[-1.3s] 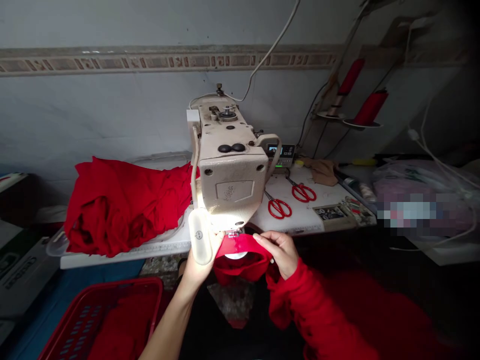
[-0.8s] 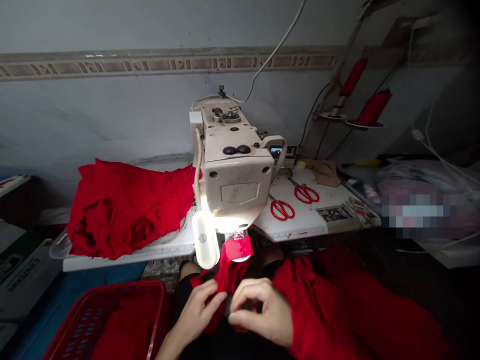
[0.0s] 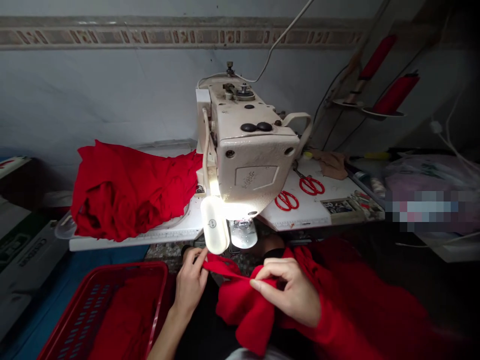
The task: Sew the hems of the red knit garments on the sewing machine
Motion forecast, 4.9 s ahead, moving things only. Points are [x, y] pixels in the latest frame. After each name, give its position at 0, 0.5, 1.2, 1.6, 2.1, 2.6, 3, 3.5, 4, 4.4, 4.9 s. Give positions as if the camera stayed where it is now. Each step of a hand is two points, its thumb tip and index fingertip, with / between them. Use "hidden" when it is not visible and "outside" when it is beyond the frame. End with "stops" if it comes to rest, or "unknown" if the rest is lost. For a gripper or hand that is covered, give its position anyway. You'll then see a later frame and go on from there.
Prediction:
red knit garment: [246, 298] [237, 278] [243, 280] [244, 268] [250, 256] [232, 257] [219, 257] [247, 283] [247, 287] [244, 278] [244, 265]
left hand: [203, 264]/[209, 248] [227, 286]/[218, 306] [227, 263]/[235, 258] [229, 246]/[232, 251] unknown
right hand: [252, 279]/[258, 291] [253, 255]/[250, 250] [254, 257]/[254, 266] [259, 241]/[259, 250] [266, 223]/[267, 230] [267, 233]/[265, 233] [239, 264]/[240, 267] [241, 296]/[253, 310] [253, 272]/[254, 279] [255, 253]/[257, 263] [259, 229]/[262, 238]

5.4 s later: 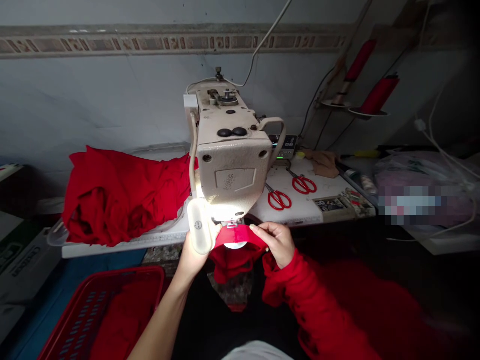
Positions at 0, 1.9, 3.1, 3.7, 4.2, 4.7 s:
red knit garment: hidden [172, 250] [234, 281] [235, 272] [235, 261] [238, 252]
left hand: [221, 227]/[219, 228] [203, 293]/[198, 292] [227, 266]/[228, 256] [222, 251]/[227, 257] unknown
right hand: [252, 226]/[254, 235] [228, 284]/[234, 293] [244, 264]/[247, 271] [247, 247]/[250, 256] [253, 226]/[255, 234] [255, 228]/[257, 237]

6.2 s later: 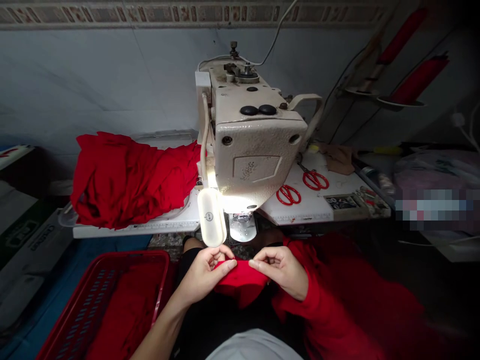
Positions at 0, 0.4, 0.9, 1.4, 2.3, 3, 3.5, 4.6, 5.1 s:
red knit garment: [243, 279] [240, 270] [245, 252] [246, 245] [237, 272] [248, 262] [236, 285] [242, 262] [249, 244]
left hand: [234, 260]/[232, 261] [228, 249]/[236, 249] unknown
right hand: [250, 263]/[252, 270] [251, 247]/[252, 257] [259, 221]/[261, 230] [264, 221]/[266, 233] [241, 276]/[244, 278] [275, 234]/[275, 239] [235, 280]/[241, 287] [253, 233]/[257, 243] [261, 215]/[263, 224]

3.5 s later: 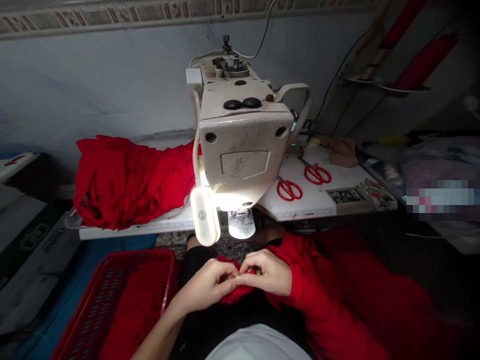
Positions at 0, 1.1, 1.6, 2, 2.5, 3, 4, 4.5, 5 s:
red knit garment: [235, 282] [241, 259] [247, 240] [235, 243] [220, 246] [246, 291] [243, 265] [246, 254] [246, 246]
left hand: [244, 280]/[238, 292] [228, 235]/[229, 242] unknown
right hand: [235, 277]/[241, 284] [251, 230]/[256, 239] [260, 212]/[262, 220] [264, 223]/[262, 225] [228, 260]/[230, 256] [240, 301]/[265, 303] [254, 240]/[256, 249] [260, 217]/[262, 224] [263, 216]/[264, 224]

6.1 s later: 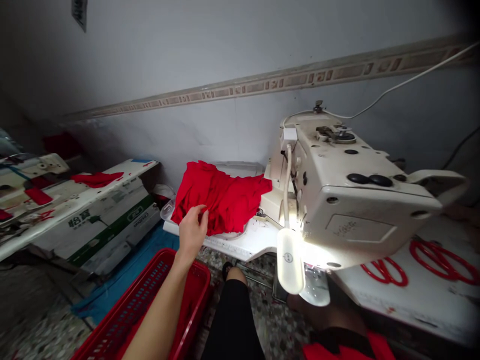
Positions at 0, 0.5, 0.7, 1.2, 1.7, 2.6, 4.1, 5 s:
red knit garment: [216, 198] [215, 197] [214, 197] [235, 299] [298, 359] [307, 353] [301, 311] outside
left hand: [207, 212]/[208, 209] [205, 202]/[202, 203] [208, 197]/[205, 200] outside [278, 348]/[264, 345] [294, 328]/[293, 318] [279, 283]/[274, 285] outside/[313, 358]

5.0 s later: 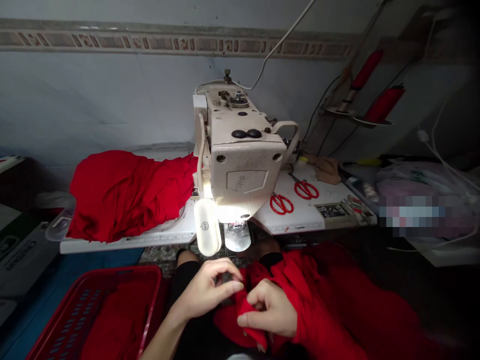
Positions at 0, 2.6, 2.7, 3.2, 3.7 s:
red knit garment: [237, 308] hidden [231, 273] [243, 293] [232, 284]
right hand: [238, 320]/[250, 329] [218, 315]/[214, 299] [219, 302]/[217, 289] [255, 268]/[259, 276] [230, 301]/[231, 293]

